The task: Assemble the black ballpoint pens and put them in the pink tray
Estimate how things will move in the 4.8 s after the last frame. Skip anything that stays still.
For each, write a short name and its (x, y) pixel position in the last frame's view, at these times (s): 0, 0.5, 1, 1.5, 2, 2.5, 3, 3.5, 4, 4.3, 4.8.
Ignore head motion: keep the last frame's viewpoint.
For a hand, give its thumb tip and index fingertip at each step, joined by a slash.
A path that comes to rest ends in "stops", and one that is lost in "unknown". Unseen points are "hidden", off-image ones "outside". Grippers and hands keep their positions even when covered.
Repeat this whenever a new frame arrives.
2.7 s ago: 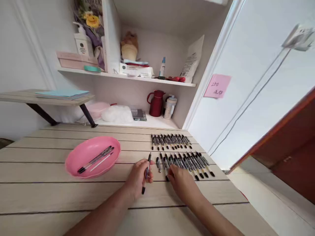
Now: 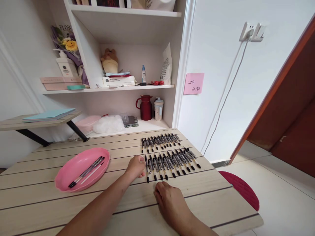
left hand: (145, 163)/(144, 161) (147, 174)/(149, 174) (150, 173)/(150, 175) (152, 174)/(150, 175) (143, 162)/(143, 160) (146, 160)/(147, 159) (145, 159)/(147, 155) (145, 160)/(146, 153) (143, 162)/(145, 154) (124, 158)/(126, 150) (91, 170)/(89, 173)
right hand: (159, 191)/(157, 195) (159, 191)/(158, 195) (160, 191)/(158, 195) (160, 191)/(158, 195) (161, 188)/(159, 191) (164, 189)/(160, 187) (163, 188)/(160, 191) (164, 189)/(159, 183) (163, 189)/(159, 189) (162, 188)/(158, 188) (159, 191)/(154, 189)

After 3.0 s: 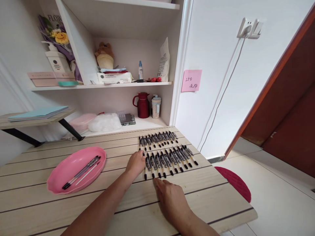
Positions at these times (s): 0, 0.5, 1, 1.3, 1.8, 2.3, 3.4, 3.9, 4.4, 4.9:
black ballpoint pen: (81, 171) (81, 171) (81, 171) (81, 171) (81, 171) (123, 168) (136, 171) (125, 163) stops
clear and black pen cap: hidden hidden hidden hidden hidden (132, 148) (149, 155) (137, 142) stops
left hand: (142, 157)/(145, 153) (142, 158)/(144, 151) (141, 160)/(143, 152) (121, 157)/(123, 149) (85, 171)/(84, 174) (129, 163)/(130, 164) (140, 161)/(144, 162) (128, 154)/(131, 154) stops
right hand: (161, 187)/(158, 190) (161, 187)/(157, 182) (161, 187)/(157, 187) (160, 186)/(156, 186) (156, 189)/(152, 188) (142, 157)/(140, 154) (149, 146)/(147, 152) (137, 137)/(140, 140) (134, 140)/(135, 136) (135, 142)/(137, 137)

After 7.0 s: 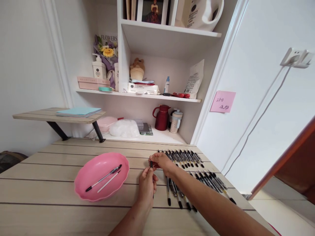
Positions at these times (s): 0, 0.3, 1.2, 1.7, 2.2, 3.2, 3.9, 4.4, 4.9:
black ballpoint pen: (152, 178) (152, 179) (151, 180) (151, 178) (150, 178) (151, 178) (151, 178) (155, 161) (158, 158)
left hand: (153, 169)/(155, 172) (153, 169)/(155, 172) (153, 169)/(155, 171) (153, 169)/(155, 170) (152, 169)/(154, 170) (152, 169)/(154, 169) (153, 170)/(153, 169) (155, 153)/(153, 153) (156, 150)/(153, 149)
right hand: (148, 156)/(150, 161) (147, 157)/(151, 162) (152, 151)/(150, 153) unknown

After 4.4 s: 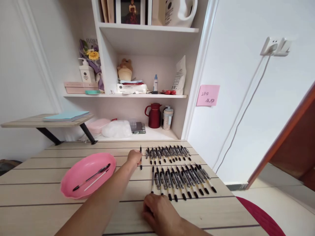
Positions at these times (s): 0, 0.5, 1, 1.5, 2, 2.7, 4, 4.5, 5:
black ballpoint pen: (92, 177) (92, 177) (92, 177) (92, 177) (100, 163) (152, 195) (151, 196) (151, 194) (154, 180)
clear and black pen cap: (105, 168) (105, 168) (105, 168) (105, 168) (110, 152) hidden hidden hidden (159, 170)
right hand: (148, 215)/(145, 213) (150, 216)/(147, 212) (152, 214)/(148, 211) (153, 212)/(151, 213) (149, 208)/(148, 208) (157, 184)/(156, 195) (153, 185)/(150, 193) (152, 181)/(151, 191) (156, 166)/(153, 173)

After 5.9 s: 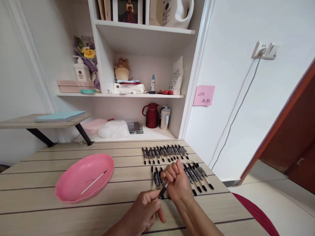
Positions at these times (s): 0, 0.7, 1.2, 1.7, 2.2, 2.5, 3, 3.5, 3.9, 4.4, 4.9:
black ballpoint pen: (161, 194) (142, 188) (142, 188) (136, 183) (131, 178) (131, 177) (132, 178) (133, 179) stops
clear and black pen cap: hidden (169, 176) (154, 178) (152, 168) (150, 174) (148, 177) (146, 181) stops
left hand: (164, 199)/(169, 195) (147, 179)/(150, 177) (145, 178)/(149, 180) (137, 174)/(141, 175) (131, 169)/(135, 169) (131, 169)/(136, 169) (133, 170)/(136, 170) (134, 170)/(137, 170) (135, 170)/(138, 170) (135, 170)/(139, 171) (137, 170)/(141, 171)
right hand: (178, 159)/(176, 175) (165, 162)/(166, 163) (153, 164)/(151, 167) (151, 160)/(151, 157) (147, 176)/(146, 172) (147, 172)/(148, 170) (151, 191)/(152, 187) (149, 186)/(150, 187) (147, 178)/(152, 178) (151, 170)/(154, 175) (151, 176)/(152, 175)

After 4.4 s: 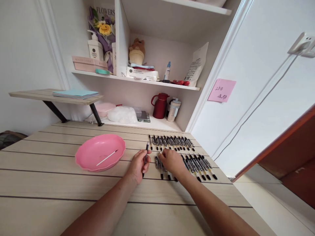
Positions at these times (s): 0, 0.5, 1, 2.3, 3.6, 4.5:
black ballpoint pen: (145, 160) (146, 161) (150, 164) (155, 165) (146, 162) (146, 166)
left hand: (147, 151)/(151, 153) (149, 152)/(152, 153) (154, 156)/(156, 158) (160, 160)/(160, 166) (150, 154)/(151, 154) (150, 158)/(151, 155)
right hand: (161, 154)/(163, 159) (159, 160)/(160, 160) (162, 146)/(160, 154) (164, 152)/(161, 154) (164, 153)/(164, 152) (162, 171)/(160, 173)

